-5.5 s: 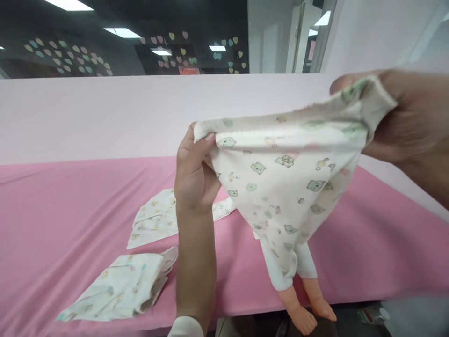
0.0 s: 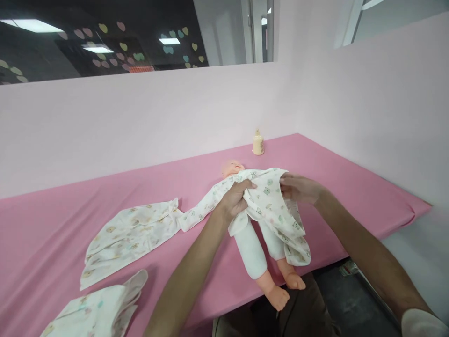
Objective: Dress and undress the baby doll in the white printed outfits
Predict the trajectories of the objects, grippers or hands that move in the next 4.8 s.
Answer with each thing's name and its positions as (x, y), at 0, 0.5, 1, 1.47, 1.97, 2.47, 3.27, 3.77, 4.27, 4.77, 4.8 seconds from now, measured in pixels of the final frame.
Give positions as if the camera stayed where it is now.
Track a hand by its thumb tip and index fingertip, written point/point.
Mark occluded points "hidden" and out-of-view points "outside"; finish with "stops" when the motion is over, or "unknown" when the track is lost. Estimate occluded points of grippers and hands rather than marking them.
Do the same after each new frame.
white printed baby pants: (277, 208) (282, 217) (197, 206) (201, 273) (160, 280) (223, 307) (238, 332) (246, 328) (228, 323) (236, 311) (236, 311)
baby doll in printed top: (251, 220) (251, 220) (251, 220) (251, 220) (247, 220) (240, 215) (242, 219) stops
left hand: (260, 187)/(263, 185) (271, 186)/(275, 184) (117, 163)/(118, 150) (157, 287)/(164, 266) (71, 331)/(76, 295) (209, 293)/(211, 277) (212, 303)/(224, 269) (229, 300)/(228, 271) (225, 305)/(228, 273) (226, 307)/(235, 276) (227, 307)/(236, 276)
right hand: (273, 178)/(267, 184) (258, 176)/(268, 197) (270, 211)/(257, 202) (267, 276)/(238, 278) (256, 256)/(241, 260) (241, 241)/(222, 234) (240, 264)/(208, 270) (239, 306)/(249, 317) outside/(218, 335) (265, 313)/(253, 306) (265, 310)/(257, 305)

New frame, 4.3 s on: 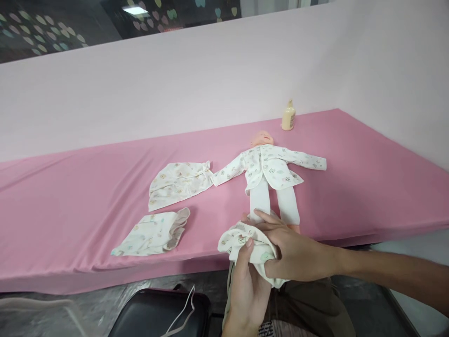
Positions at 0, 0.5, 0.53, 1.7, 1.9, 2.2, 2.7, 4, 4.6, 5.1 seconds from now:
white printed baby pants: (251, 248) (258, 243) (258, 243) (255, 238) (256, 235) (257, 228) (258, 222) (256, 225) (250, 227) (248, 228)
left hand: (249, 236)/(251, 219) (250, 238)/(257, 222) (251, 238)/(258, 222) (278, 253)/(266, 237) (275, 258)/(268, 246) (262, 260)/(254, 247) (264, 255)/(243, 245) (261, 243)/(245, 234) (259, 245)/(241, 229) (256, 256)/(241, 236)
right hand: (267, 268)/(244, 253) (281, 250)/(271, 243) (280, 248)/(274, 243) (273, 221)/(267, 217) (274, 216)/(269, 213) (272, 210)/(270, 209) (267, 202)/(267, 202) (265, 210)/(258, 200) (265, 248)/(251, 213) (267, 236)/(250, 211)

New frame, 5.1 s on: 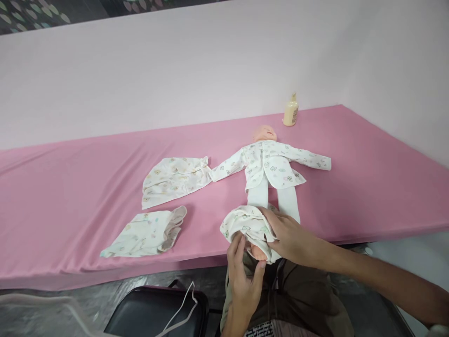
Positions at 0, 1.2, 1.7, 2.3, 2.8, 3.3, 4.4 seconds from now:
white printed baby pants: (249, 229) (258, 221) (258, 215) (260, 218) (253, 212) (258, 209) (265, 227)
left hand: (257, 259)/(242, 238) (240, 239)/(228, 222) (250, 249)/(229, 237) (280, 255)/(277, 249) (276, 243)/(258, 229) unknown
right hand: (270, 238)/(251, 211) (277, 218)/(289, 214) (260, 183)/(267, 188) (259, 191)/(257, 195) (239, 180)/(241, 183) (252, 163)/(253, 167) (298, 241)/(300, 249)

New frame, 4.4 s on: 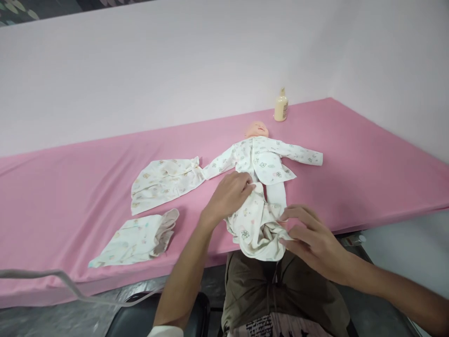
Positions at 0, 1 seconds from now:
left hand: (252, 184)/(247, 191) (251, 180)/(251, 175)
right hand: (289, 237)/(291, 244) (259, 189)/(244, 179)

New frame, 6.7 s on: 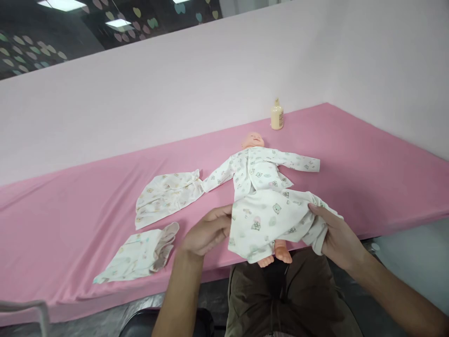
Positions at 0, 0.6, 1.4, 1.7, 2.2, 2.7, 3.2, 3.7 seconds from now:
white printed baby pants: (275, 221) (273, 231) (269, 250) (271, 260) (265, 262) (284, 262) (295, 265) (288, 254)
left hand: (238, 216)/(248, 203) (252, 221)/(252, 227) (280, 194)/(275, 197) unknown
right hand: (305, 204)/(295, 197) (275, 221)/(265, 216) (269, 240)/(262, 236) (268, 243)/(261, 242) (255, 274)/(253, 258) (294, 242)/(292, 230) (311, 248)/(298, 237) (299, 237)/(292, 223)

